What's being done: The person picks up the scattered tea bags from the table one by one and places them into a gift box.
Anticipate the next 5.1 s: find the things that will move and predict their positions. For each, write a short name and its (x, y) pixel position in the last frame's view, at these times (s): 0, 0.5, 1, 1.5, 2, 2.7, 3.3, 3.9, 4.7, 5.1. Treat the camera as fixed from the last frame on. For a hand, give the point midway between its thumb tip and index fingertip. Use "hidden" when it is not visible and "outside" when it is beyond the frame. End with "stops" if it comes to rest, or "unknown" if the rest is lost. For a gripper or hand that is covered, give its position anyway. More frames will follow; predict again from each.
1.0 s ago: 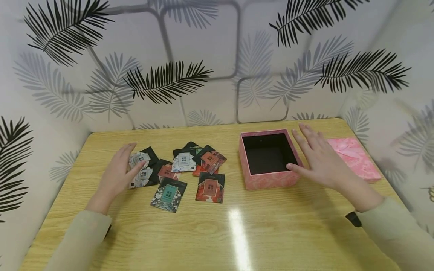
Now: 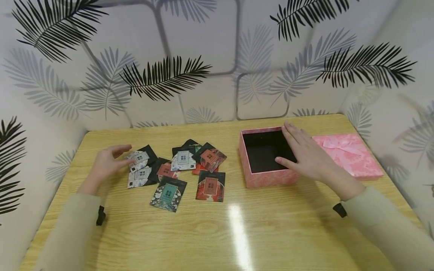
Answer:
white and black tea bag: (141, 158) (141, 158) (142, 158) (140, 158) (138, 159) (135, 151) (167, 143) (212, 136) (263, 136) (262, 148)
left hand: (142, 152) (144, 154) (147, 154) (144, 154) (138, 152) (134, 142) (165, 132) (208, 124) (258, 125) (260, 137)

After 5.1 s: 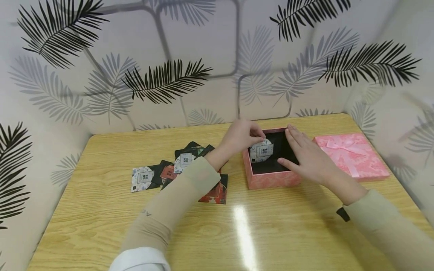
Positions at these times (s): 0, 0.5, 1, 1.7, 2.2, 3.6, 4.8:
white and black tea bag: (264, 149) (264, 159) stops
left hand: (262, 139) (265, 151) (263, 151) (258, 141) (234, 135) (178, 147) (188, 152)

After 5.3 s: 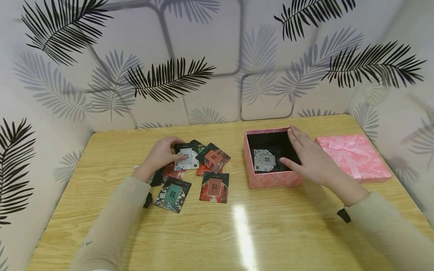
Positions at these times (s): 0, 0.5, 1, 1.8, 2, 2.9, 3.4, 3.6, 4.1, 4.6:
white and black tea bag: (186, 157) (184, 154) (181, 153) (197, 137) (209, 132) (266, 130) (271, 150) (270, 157) (270, 161) (268, 161)
left hand: (189, 148) (185, 145) (180, 141) (196, 124) (207, 118) (258, 119) (264, 137) (266, 143) (266, 148) (260, 139)

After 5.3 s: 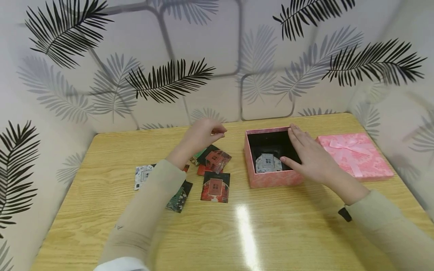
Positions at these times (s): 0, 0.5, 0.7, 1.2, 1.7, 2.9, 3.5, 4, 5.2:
white and black tea bag: (143, 176) (143, 176) (143, 176) (143, 176) (143, 176) (149, 176) (143, 174) (145, 170) (177, 142)
left hand: (226, 134) (199, 137) (188, 139) (168, 148) (158, 157) (157, 167) (149, 161) (148, 156) (180, 131)

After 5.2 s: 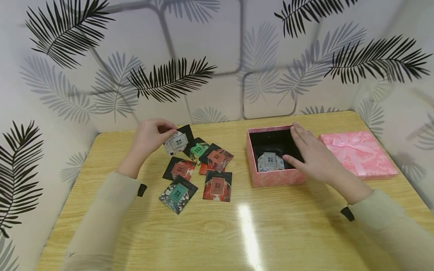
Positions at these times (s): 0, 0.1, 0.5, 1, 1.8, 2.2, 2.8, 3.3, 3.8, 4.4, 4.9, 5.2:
white and black tea bag: (178, 141) (185, 138) (214, 130) (245, 128) (272, 139) (275, 146) (270, 158) stops
left hand: (181, 130) (187, 128) (213, 122) (244, 119) (274, 129) (278, 136) (272, 146) (270, 143) (255, 136) (218, 135) (196, 146) (191, 154)

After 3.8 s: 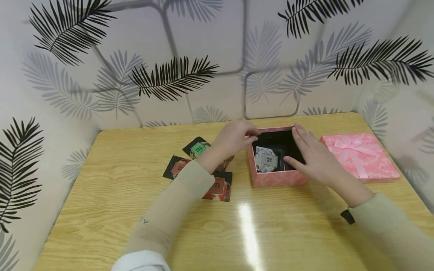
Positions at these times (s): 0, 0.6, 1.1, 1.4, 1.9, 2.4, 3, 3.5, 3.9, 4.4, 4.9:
teal floral tea bag: (176, 193) (176, 193) (176, 193) (176, 193) (176, 193) (176, 193) (176, 193) (177, 195) (176, 195) (176, 191) (178, 176)
left hand: (256, 137) (219, 135) (197, 146) (192, 153) (183, 162) (182, 169) (183, 175) (185, 178) (183, 176) (179, 170) (183, 156)

